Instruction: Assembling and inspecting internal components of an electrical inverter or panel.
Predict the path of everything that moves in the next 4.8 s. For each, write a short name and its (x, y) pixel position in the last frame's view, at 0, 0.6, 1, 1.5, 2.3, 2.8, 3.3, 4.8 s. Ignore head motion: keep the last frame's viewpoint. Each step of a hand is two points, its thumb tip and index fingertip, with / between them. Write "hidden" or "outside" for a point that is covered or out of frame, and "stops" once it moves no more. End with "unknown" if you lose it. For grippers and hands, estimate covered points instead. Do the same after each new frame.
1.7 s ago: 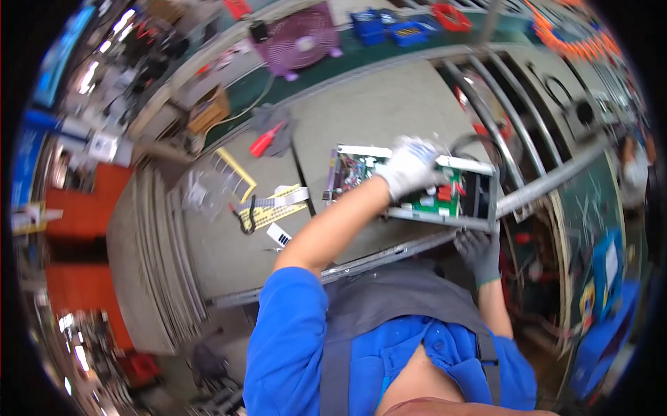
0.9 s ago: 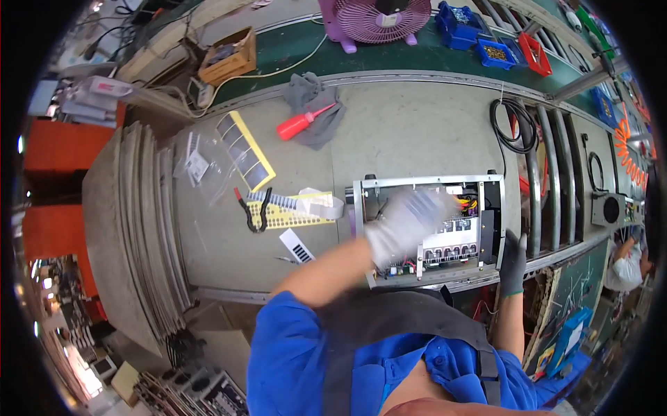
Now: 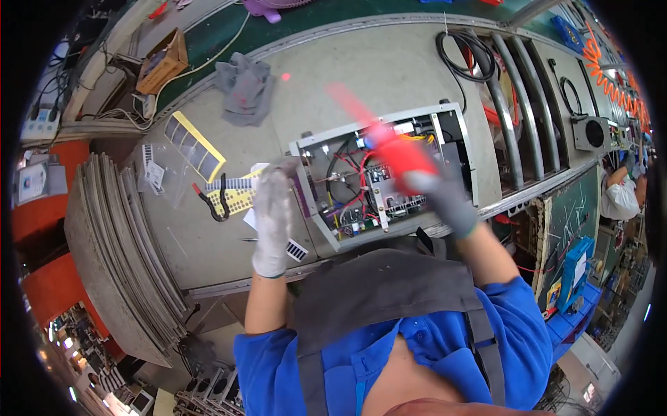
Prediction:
open metal inverter chassis: (384, 177) (384, 177) (383, 178) (379, 174) (378, 173) (378, 174) (379, 173) (372, 161)
red glue squeeze bottle: (398, 154) (572, 191) (402, 163) (378, 173) (368, 165) (350, 165) (349, 166) (381, 171)
left hand: (282, 173)/(296, 161) (286, 174)/(275, 161) (329, 178)/(291, 150) (327, 179)/(291, 150) (326, 179)/(292, 151) (324, 179)/(289, 150) (326, 177)/(289, 149) (305, 173)/(287, 153)
right hand: (417, 178)/(406, 148) (588, 188)/(587, 182) (396, 159)/(415, 146) (348, 158)/(367, 154) (343, 157)/(359, 152) (332, 154)/(346, 151) (330, 157)/(343, 151) (345, 145)/(360, 141)

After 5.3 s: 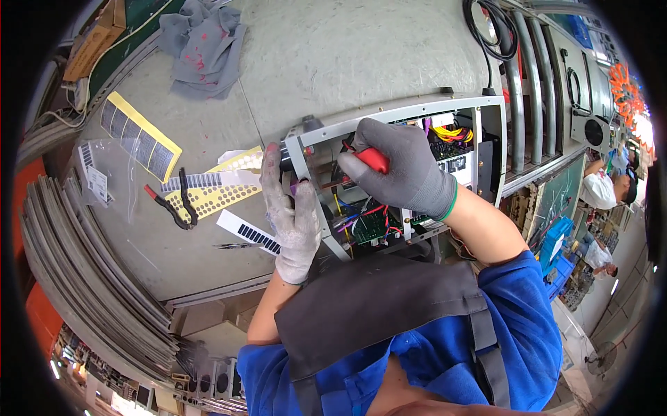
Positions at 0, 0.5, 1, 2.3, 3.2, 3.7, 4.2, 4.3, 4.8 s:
open metal inverter chassis: (396, 175) (395, 173) (407, 171) (401, 164) (410, 161) (407, 157) (420, 168) (415, 166) (385, 179)
red glue squeeze bottle: (369, 159) (362, 160) (500, 177) (491, 173) (508, 164) (511, 163) (530, 188) (522, 206) (478, 209)
left hand: (302, 183)/(272, 151) (301, 182)/(270, 150) (318, 181)/(273, 151) (388, 124)/(394, 86) (421, 139)/(406, 83) (420, 139)/(400, 81) (442, 131)/(452, 76) (444, 117)/(454, 75) (452, 105)/(445, 87)
right hand: (345, 161)/(365, 153) (340, 161)/(361, 153) (529, 162)/(528, 160) (480, 165)/(495, 168) (512, 154)/(515, 160) (515, 152)/(518, 158) (552, 192)/(544, 184) (543, 211)/(535, 202) (474, 196)/(489, 203)

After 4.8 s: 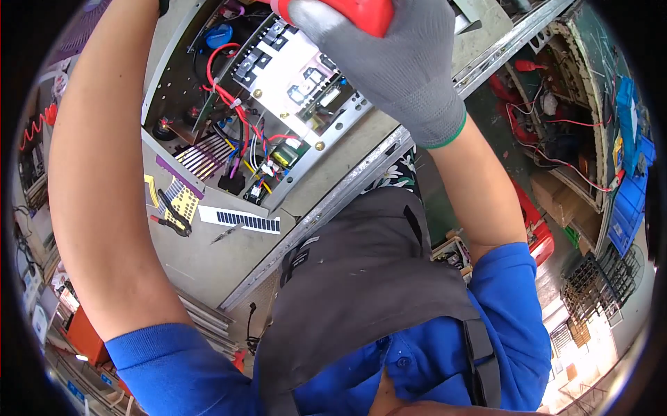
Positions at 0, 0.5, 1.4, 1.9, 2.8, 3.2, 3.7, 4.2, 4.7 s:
open metal inverter chassis: (287, 88) (285, 88) (284, 90) (277, 80) (280, 78) (278, 74) stops
red glue squeeze bottle: (349, 10) (335, 11) (370, 2) (437, 85) (312, 225) (344, 203) (304, 240) (388, 198) (367, 184)
left hand: outside outside outside outside (176, 116)/(152, 93) (175, 116)/(152, 92) (175, 114)/(151, 93) (176, 113)/(151, 91) (173, 118)/(147, 97)
right hand: (299, 1)/outside outside outside (477, 75)/(472, 35) (308, 242)/(333, 220) (340, 217)/(398, 193) (304, 260)/(322, 257) (383, 219)/(459, 170) (351, 195)/(412, 171)

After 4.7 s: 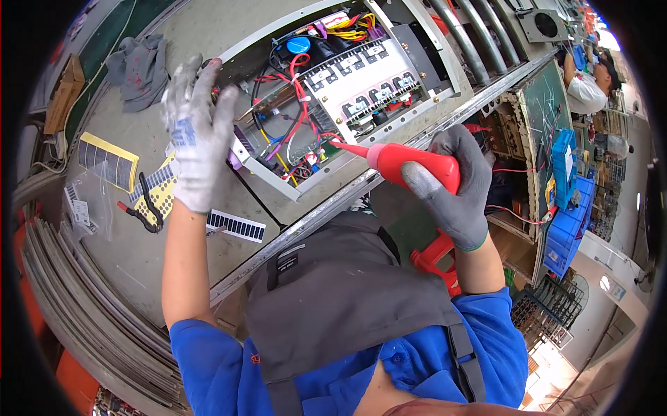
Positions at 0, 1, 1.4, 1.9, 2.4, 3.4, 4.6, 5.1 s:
open metal inverter chassis: (333, 92) (328, 91) (328, 93) (347, 85) (346, 73) (341, 81) hidden hidden
red glue squeeze bottle: (412, 166) (400, 194) (472, 195) (497, 168) (479, 138) (495, 170) (557, 153) (542, 103)
left hand: (232, 92)/(220, 60) (325, 151)/(320, 129) (320, 145)/(317, 128) (264, 158)/(259, 118) (316, 191)/(330, 157) (308, 180)/(319, 147) (557, 96)/(573, 88) (555, 38)/(561, 24)
right hand: (405, 170)/(435, 162) (387, 206)/(413, 199) (502, 195)/(492, 184) (519, 170)/(504, 161) (509, 141)/(485, 136) (511, 186)/(497, 165) (556, 153)/(554, 154) (540, 104)/(544, 104)

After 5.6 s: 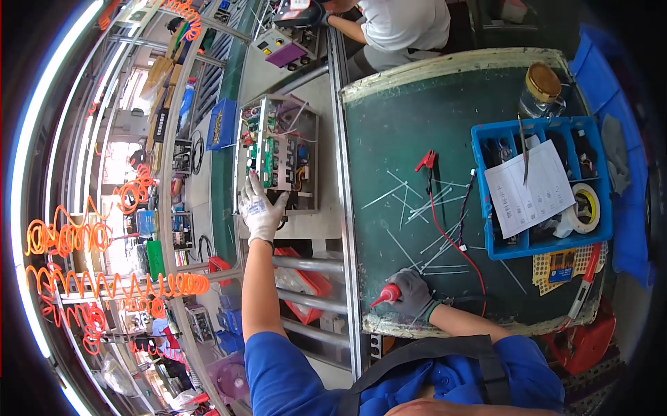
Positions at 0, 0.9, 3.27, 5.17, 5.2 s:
red glue squeeze bottle: (390, 294) (387, 292) (378, 313) (388, 310) (388, 310)
left hand: (284, 196)/(249, 174) (285, 188)/(257, 165) (332, 371)/(345, 357) (303, 369)/(302, 362) (300, 362)/(296, 355)
right hand: (390, 299)/(392, 282) (390, 292)/(397, 275) (390, 310)/(391, 292) (364, 261)/(369, 227) (359, 239)/(369, 197)

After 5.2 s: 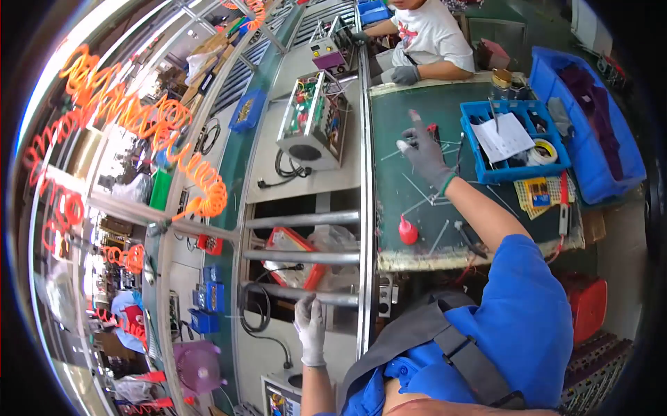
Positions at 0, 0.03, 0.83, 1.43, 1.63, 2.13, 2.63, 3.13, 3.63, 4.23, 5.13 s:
left hand: (316, 303)/(313, 297) (315, 291)/(309, 284) (321, 143)/(300, 121) (321, 144)/(299, 121) (323, 143)/(301, 121) (322, 143)/(300, 121) (321, 142)/(301, 119) (319, 143)/(300, 119) (318, 145)/(298, 122) (313, 143)/(296, 120) (349, 257)/(346, 256)
right hand: (402, 148)/(408, 121) (397, 138)/(405, 112) (336, 107)/(328, 94) (325, 104)/(318, 97) (327, 101)/(320, 95) (325, 97)/(321, 93) (330, 85)/(326, 88) (326, 78)/(319, 94) (348, 118)/(342, 126) (325, 107)/(317, 105) (420, 170)/(412, 169)

